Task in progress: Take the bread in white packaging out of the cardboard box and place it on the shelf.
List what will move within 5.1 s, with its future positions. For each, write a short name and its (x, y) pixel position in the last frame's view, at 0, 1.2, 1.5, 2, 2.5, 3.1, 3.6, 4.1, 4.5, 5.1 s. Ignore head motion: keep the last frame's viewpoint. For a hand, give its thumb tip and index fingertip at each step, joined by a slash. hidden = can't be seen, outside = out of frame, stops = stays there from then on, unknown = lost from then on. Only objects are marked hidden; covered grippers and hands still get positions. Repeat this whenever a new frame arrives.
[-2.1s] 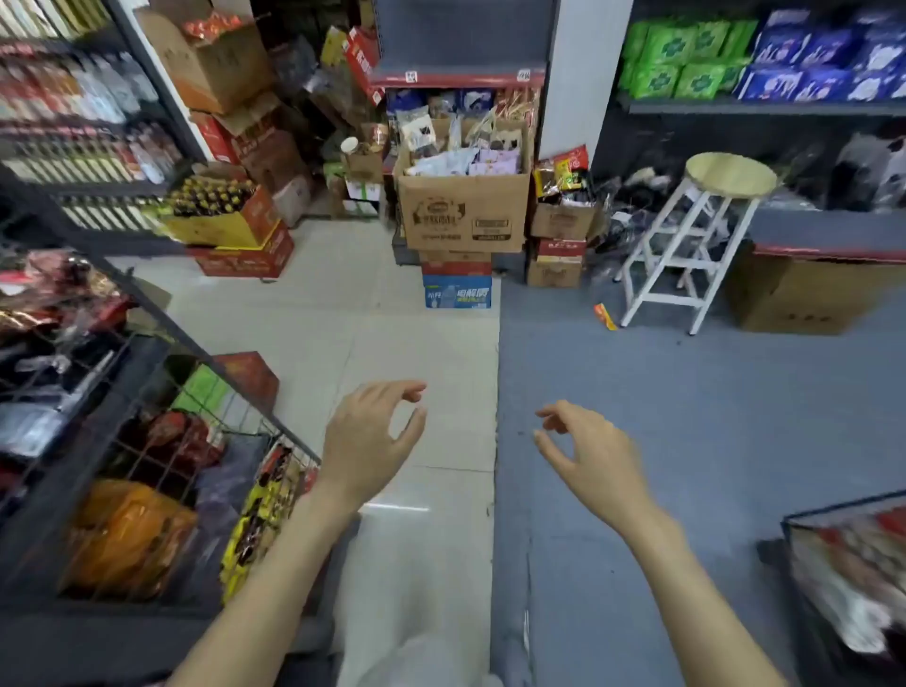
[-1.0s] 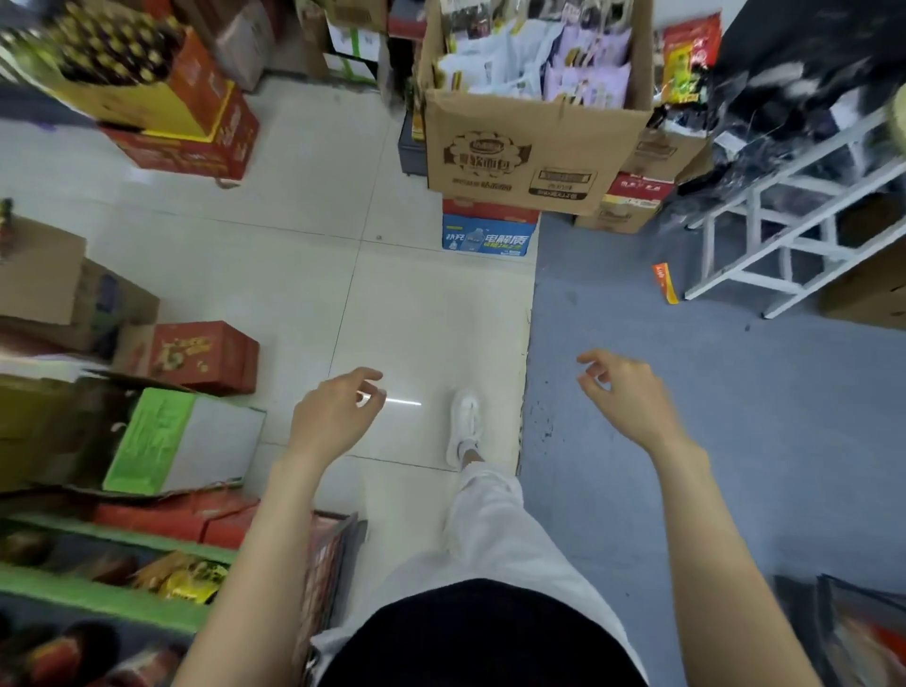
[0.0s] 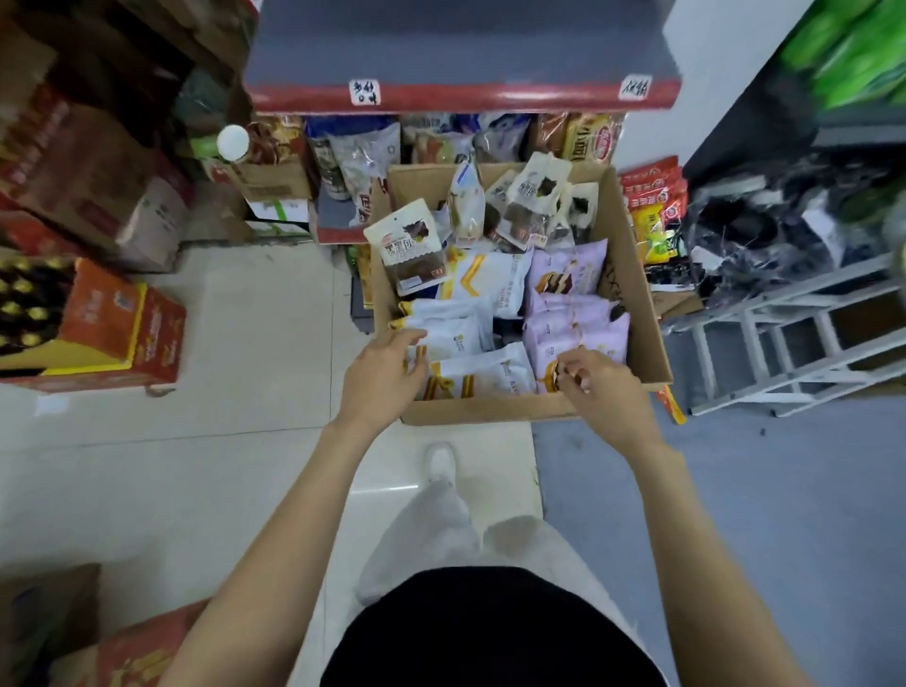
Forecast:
white toast bread pack: (486, 280) (486, 280) (486, 282) (490, 271) (537, 234) (577, 138) (561, 123) (551, 72) outside outside
white toast bread pack: (450, 310) (450, 310) (465, 311) (465, 308) (470, 286) (431, 147) (415, 77) outside outside outside
left hand: (423, 355)/(424, 333) (443, 312)/(440, 293) (443, 309)/(442, 295) (442, 311)/(442, 298) (439, 292)/(433, 280) (422, 197)/(415, 191) (426, 135)/(388, 109) (405, 18)/outside outside outside
right hand: (567, 375)/(560, 364) (496, 293)/(489, 249) (515, 296)/(507, 259) (508, 278)/(515, 265) (552, 225)/(552, 239) (608, 115)/(596, 106) (589, 106)/(584, 103) (593, 8)/(605, 20) outside outside

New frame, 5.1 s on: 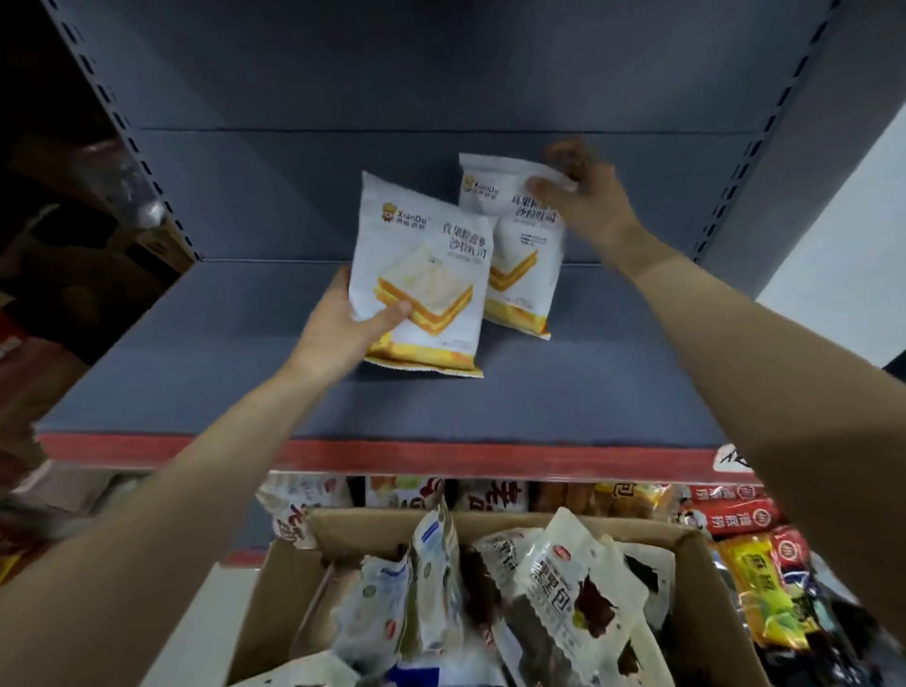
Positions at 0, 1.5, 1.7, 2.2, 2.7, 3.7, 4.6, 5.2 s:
white toast bread pack: (518, 244) (497, 155) stops
white toast bread pack: (422, 278) (476, 241) stops
white toast bread pack: outside outside outside outside outside (379, 467) (434, 252) (463, 209)
white toast bread pack: outside outside outside outside outside outside (532, 296) (467, 298)
left hand: (408, 303)/(385, 268) (414, 296)/(430, 304) (367, 465)/(392, 457) outside outside (297, 454)/(327, 442) (397, 233)/(382, 226) (453, 319)/(408, 266)
right hand: (530, 183)/(545, 153) (499, 344)/(497, 320) (489, 534)/(494, 511) outside outside (795, 636)/outside (543, 160)/(546, 185) (499, 348)/(535, 291)

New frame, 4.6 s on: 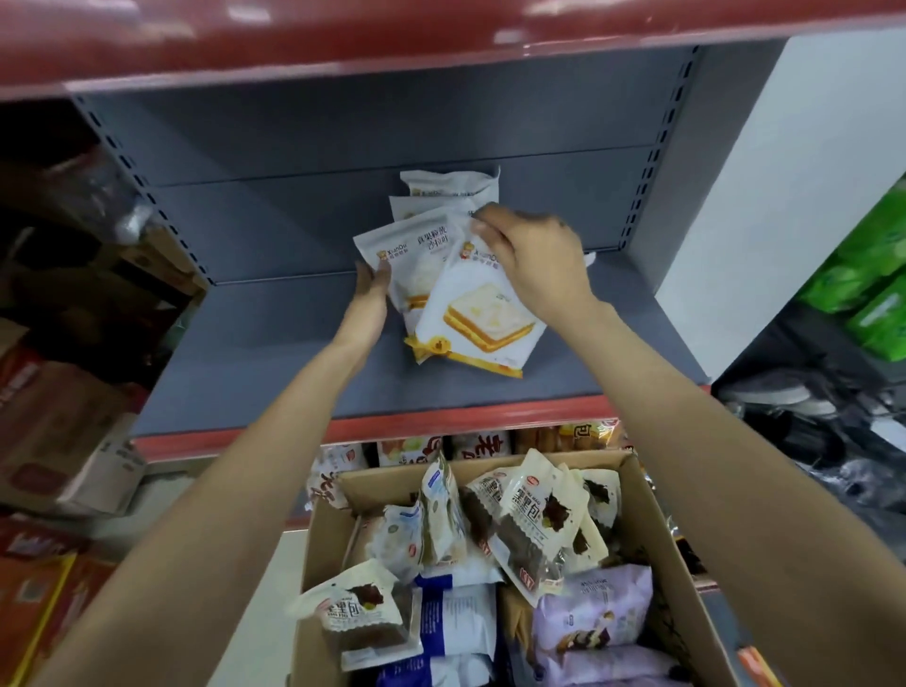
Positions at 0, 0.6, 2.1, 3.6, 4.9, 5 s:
white toast bread pack: (412, 262) (435, 216) stops
white toast bread pack: (484, 305) (442, 301) hidden (442, 238) stops
white toast bread pack: hidden hidden outside (443, 287) (398, 324) (398, 324)
white toast bread pack: hidden hidden outside (532, 315) (469, 330) (469, 330)
left hand: (384, 260)/(370, 252) (433, 318)/(394, 280) outside (421, 317)/(413, 300) (407, 447)/(406, 422) (379, 518)/(385, 494)
right hand: (480, 216)/(487, 224) (470, 336)/(493, 290) outside (607, 226)/(598, 254) (529, 499)/(517, 467) (526, 573)/(511, 549)

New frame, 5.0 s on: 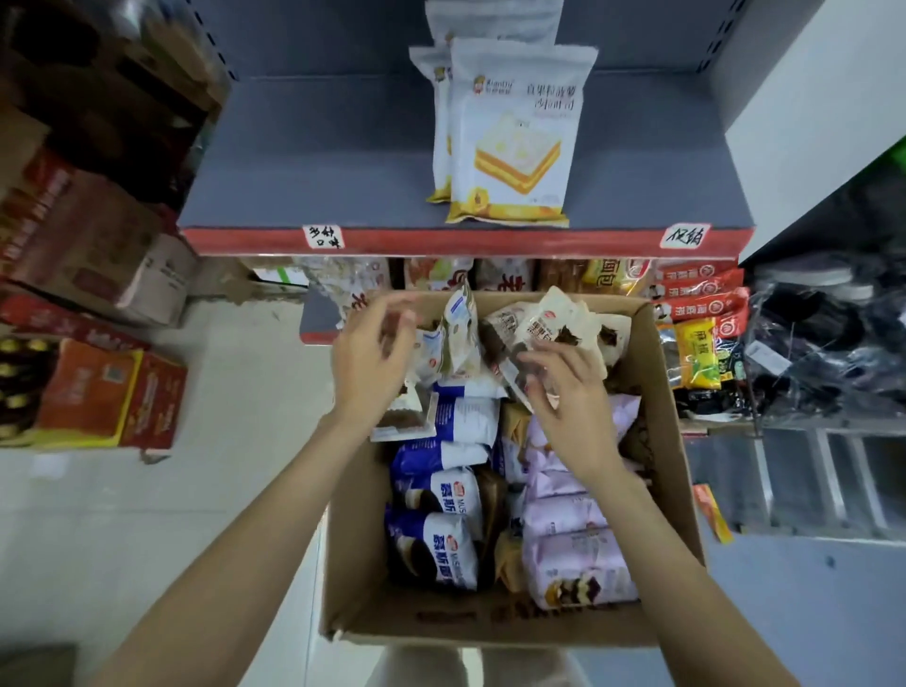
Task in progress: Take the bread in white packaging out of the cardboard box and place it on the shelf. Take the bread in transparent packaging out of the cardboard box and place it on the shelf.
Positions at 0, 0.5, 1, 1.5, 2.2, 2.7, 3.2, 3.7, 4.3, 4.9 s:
clear dark bun pack: (408, 411) (392, 398) (399, 404) (398, 395) (691, 158) (613, 171) (639, 145) (704, 49) (694, 40) (694, 40)
clear milk bun pack with blue label: (460, 333) (460, 333) (467, 337) (535, 409) outside (741, 43) (673, 13) (623, 38) (601, 52) (601, 52)
clear dark bun pack: hidden hidden hidden hidden hidden hidden hidden hidden (636, 342) (592, 348)
left hand: (410, 310)/(416, 293) (358, 410)/(351, 372) (375, 387)/(373, 381) (379, 354)/(379, 348) (714, 57)/(735, 73) (637, 119)/(623, 122) (661, 95)/(655, 89) (651, 91)/(637, 43) (662, 195)/(670, 188) (548, 336)/(524, 305)
right hand: (533, 372)/(523, 356) (454, 402)/(461, 373) (489, 341)/(497, 348) (584, 375)/(581, 391) outside (784, 7)/(784, 14) (724, 135)/(736, 93) (742, 104)/outside (728, 237)/(716, 223) (595, 367)/(596, 373)

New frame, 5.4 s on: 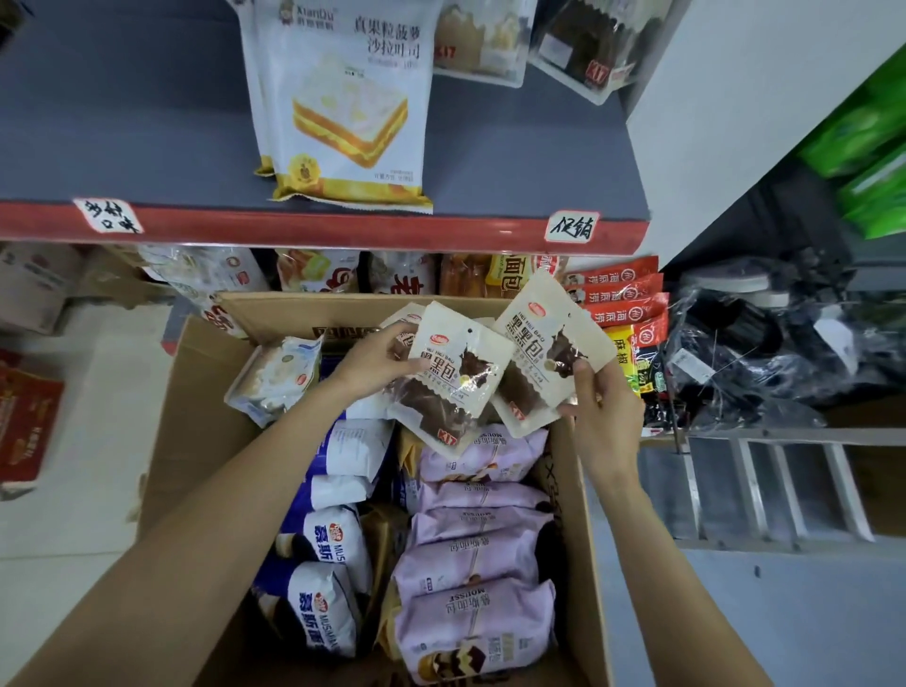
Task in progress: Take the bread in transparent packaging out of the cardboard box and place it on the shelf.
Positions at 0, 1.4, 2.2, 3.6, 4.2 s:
clear dark bun pack: (449, 377) (621, 54) (658, 74) stops
clear dark bun pack: (545, 351) outside stops
clear dark bun pack: hidden (477, 359) (477, 359) (525, 333) (505, 28)
clear dark bun pack: hidden (432, 352) (432, 352) (347, 333) (369, 189)
left hand: (429, 362)/(422, 331) (556, 27)/(543, 34) (440, 266)/(453, 251) (303, 311)/(304, 309) (323, 132)/(301, 145)
right hand: (582, 361)/(577, 351) (731, 30)/(726, 7) (576, 337)/(557, 309) (580, 298)/(564, 314) outside

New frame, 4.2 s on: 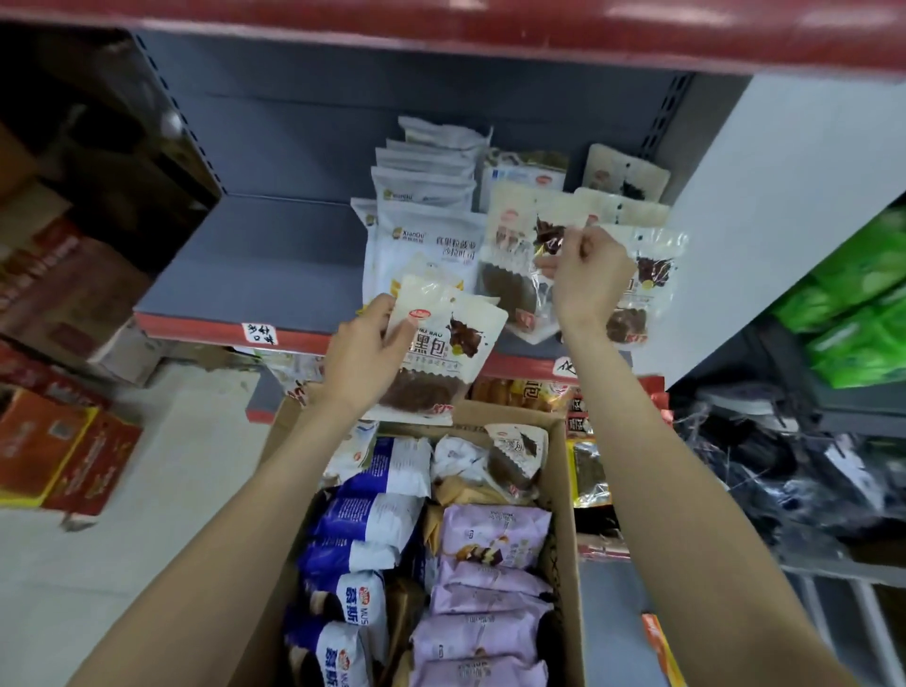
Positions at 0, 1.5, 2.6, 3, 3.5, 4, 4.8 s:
clear dark bun pack: (527, 259) (519, 205) stops
clear dark bun pack: (436, 350) (532, 283) stops
clear milk bun pack with blue label: (351, 452) hidden (406, 438) (531, 331) (532, 277) (521, 289) (532, 295)
clear dark bun pack: (515, 458) (515, 458) (508, 458) (646, 439) (639, 318) (625, 310) (627, 311)
left hand: (413, 314)/(398, 317) (397, 350)/(407, 345) (370, 408)/(363, 428) (498, 286)/(493, 305) (503, 221)/(499, 234) (520, 292)/(473, 245) (516, 344)/(508, 294)
right hand: (576, 223)/(555, 243) (552, 410)/(547, 386) (544, 443)/(540, 441) (724, 401)/(720, 396) (714, 269)/(711, 265) (640, 298)/(691, 257) (626, 355)/(634, 306)

